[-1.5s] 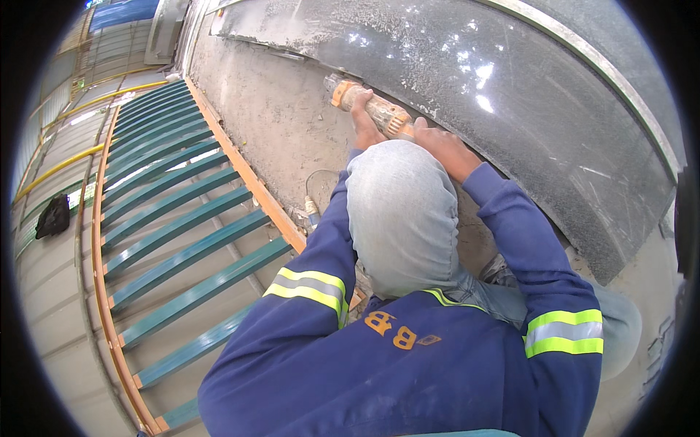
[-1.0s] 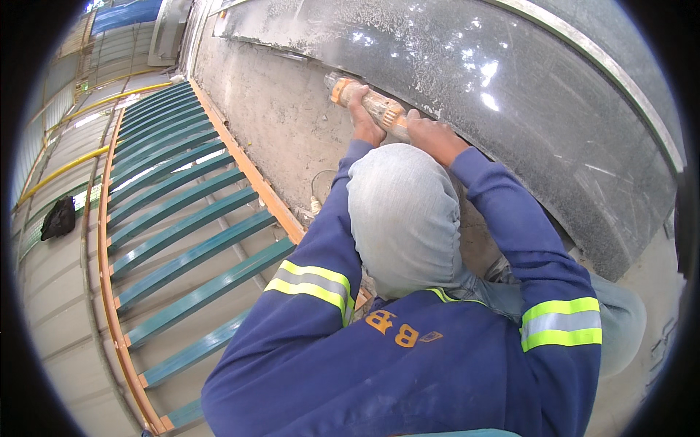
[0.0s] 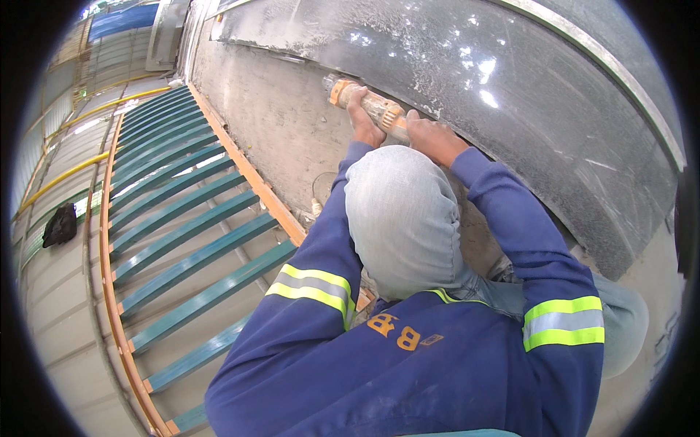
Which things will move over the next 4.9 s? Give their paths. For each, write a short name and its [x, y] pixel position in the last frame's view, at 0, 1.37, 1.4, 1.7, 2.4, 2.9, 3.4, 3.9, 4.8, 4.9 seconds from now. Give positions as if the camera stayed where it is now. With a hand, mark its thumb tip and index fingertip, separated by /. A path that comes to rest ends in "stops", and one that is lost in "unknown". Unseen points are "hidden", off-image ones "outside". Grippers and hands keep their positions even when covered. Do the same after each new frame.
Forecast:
orange angle grinder: [377, 107] [378, 110] [379, 112] [386, 115] [381, 110] [384, 113] [389, 113] [386, 114] [359, 68] [364, 72]
left hand: [363, 88]/[372, 89] [365, 93]/[378, 94] [367, 95]/[381, 97] [375, 98]/[388, 101] [371, 91]/[383, 93] [373, 94]/[383, 95] [377, 95]/[389, 96] [372, 95]/[380, 96] [370, 63]/[378, 64] [368, 65]/[376, 65]
right hand: [415, 145]/[418, 126] [412, 144]/[420, 130] [415, 144]/[422, 132] [423, 151]/[432, 141] [421, 149]/[428, 132] [425, 153]/[430, 136] [427, 151]/[433, 135] [425, 153]/[430, 136] [403, 104]/[412, 86] [407, 102]/[417, 90]

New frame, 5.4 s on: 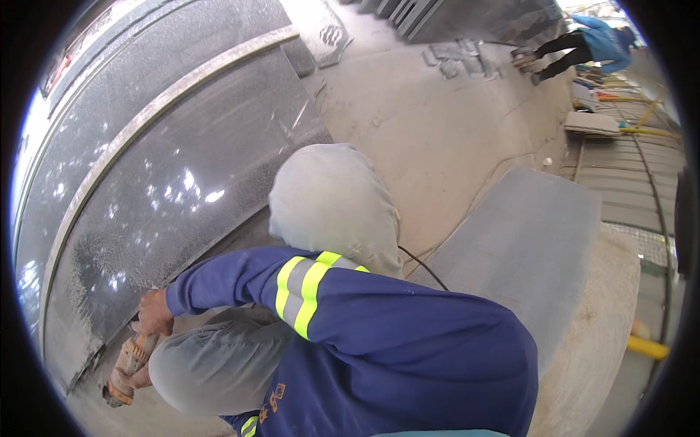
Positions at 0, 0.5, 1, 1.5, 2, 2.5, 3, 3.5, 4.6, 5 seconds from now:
orange angle grinder: [130, 358] [142, 435] [120, 357] [138, 366] [172, 391] [157, 383] [159, 346] [154, 341] [161, 362] [166, 400]
left hand: [135, 367]/[135, 358] [147, 426]/[145, 417] [112, 362]/[114, 356] [134, 387]/[135, 380] [155, 408]/[157, 399] [136, 395]/[138, 386] [140, 363]/[143, 355] [130, 346]/[135, 332] [126, 367]/[128, 361] [126, 403]/[136, 407]
right hand: [166, 334]/[148, 324] [140, 375]/[135, 378] [126, 278]/[112, 258] [138, 145]/[127, 129] [144, 142]/[130, 130] [143, 135]/[129, 122] [158, 152]/[142, 125] [144, 181]/[124, 134] [135, 173]/[120, 142] [128, 189]/[110, 168]

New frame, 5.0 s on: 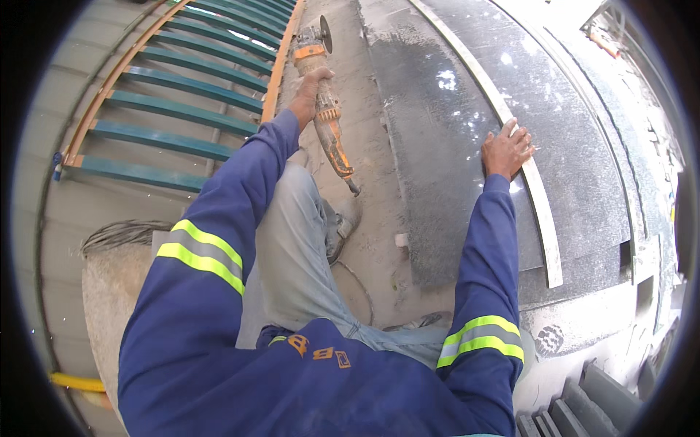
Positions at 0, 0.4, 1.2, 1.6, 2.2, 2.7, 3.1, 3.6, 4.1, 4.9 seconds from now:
orange angle grinder: [325, 104] [330, 111] [362, 104] [360, 92] stops
left hand: [330, 71]/[327, 74] [333, 83]/[333, 86] [360, 85]/[364, 90] [361, 78]/[365, 82] [365, 77]/[369, 81] stops
right hand: [493, 135]/[514, 121] [495, 132]/[519, 119] [364, 142]/[378, 126] [364, 124]/[374, 115] stops

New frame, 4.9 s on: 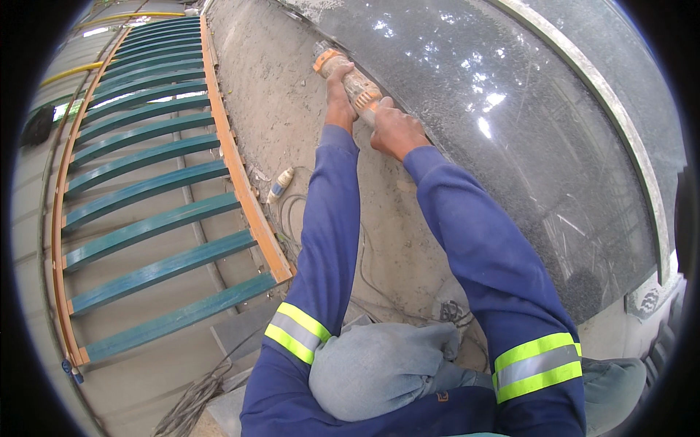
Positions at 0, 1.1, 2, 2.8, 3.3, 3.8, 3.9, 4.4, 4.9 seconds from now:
orange angle grinder: [359, 88] [360, 89] [361, 93] [370, 102] [363, 91] [370, 103] [369, 106] [366, 93] [369, 108]
left hand: [348, 64]/[353, 68] [350, 65]/[354, 66] [349, 68]/[357, 72] [358, 76]/[362, 79] [352, 65]/[355, 68] [356, 74]/[361, 77] [357, 77]/[362, 79] [353, 68]/[358, 69] [358, 78]/[363, 79]
right hand: [381, 135]/[389, 114] [383, 133]/[390, 114] [386, 142]/[393, 120] [400, 151]/[406, 132] [387, 135]/[395, 116] [395, 154]/[402, 134] [396, 157]/[403, 137] [388, 143]/[396, 121] [397, 160]/[404, 137]

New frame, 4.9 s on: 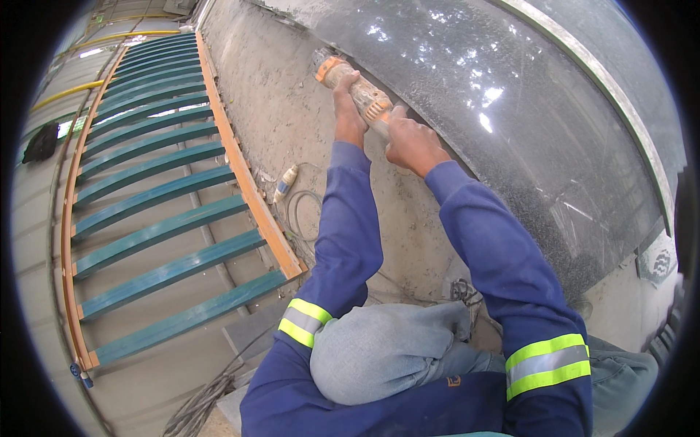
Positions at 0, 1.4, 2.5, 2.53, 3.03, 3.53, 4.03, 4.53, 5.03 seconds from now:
left hand: [356, 72]/[360, 74] [355, 72]/[360, 73] [353, 73]/[357, 74] [352, 73]/[356, 74] [355, 70]/[361, 73] [363, 79]/[368, 82] [357, 72]/[363, 74] [366, 80]/[373, 82] [357, 73]/[364, 74]
right hand: [397, 145]/[402, 123] [399, 139]/[402, 121] [396, 142]/[400, 121] [395, 141]/[399, 120] [388, 128]/[393, 107] [399, 143]/[404, 124] [391, 131]/[395, 111] [404, 144]/[409, 125] [391, 134]/[396, 112]

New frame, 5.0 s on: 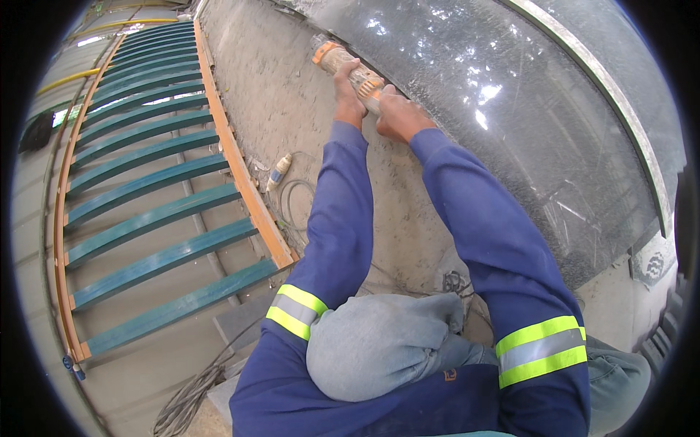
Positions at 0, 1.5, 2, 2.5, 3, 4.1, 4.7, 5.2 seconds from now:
orange angle grinder: [363, 81] [373, 92] [366, 83] [374, 93] [370, 87] [372, 89] stops
left hand: [355, 61]/[362, 63] [366, 71]/[370, 73] [358, 63]/[364, 65] [366, 74]/[372, 75] [362, 68]/[370, 70] [363, 68]/[370, 71] [372, 77]/[378, 81] [371, 71]/[373, 74]
right hand: [387, 122]/[394, 101] [400, 138]/[405, 117] [390, 125]/[395, 104] [401, 142]/[406, 119] [398, 132]/[402, 112] [399, 130]/[405, 110] [406, 146]/[413, 124] [402, 137]/[409, 117]

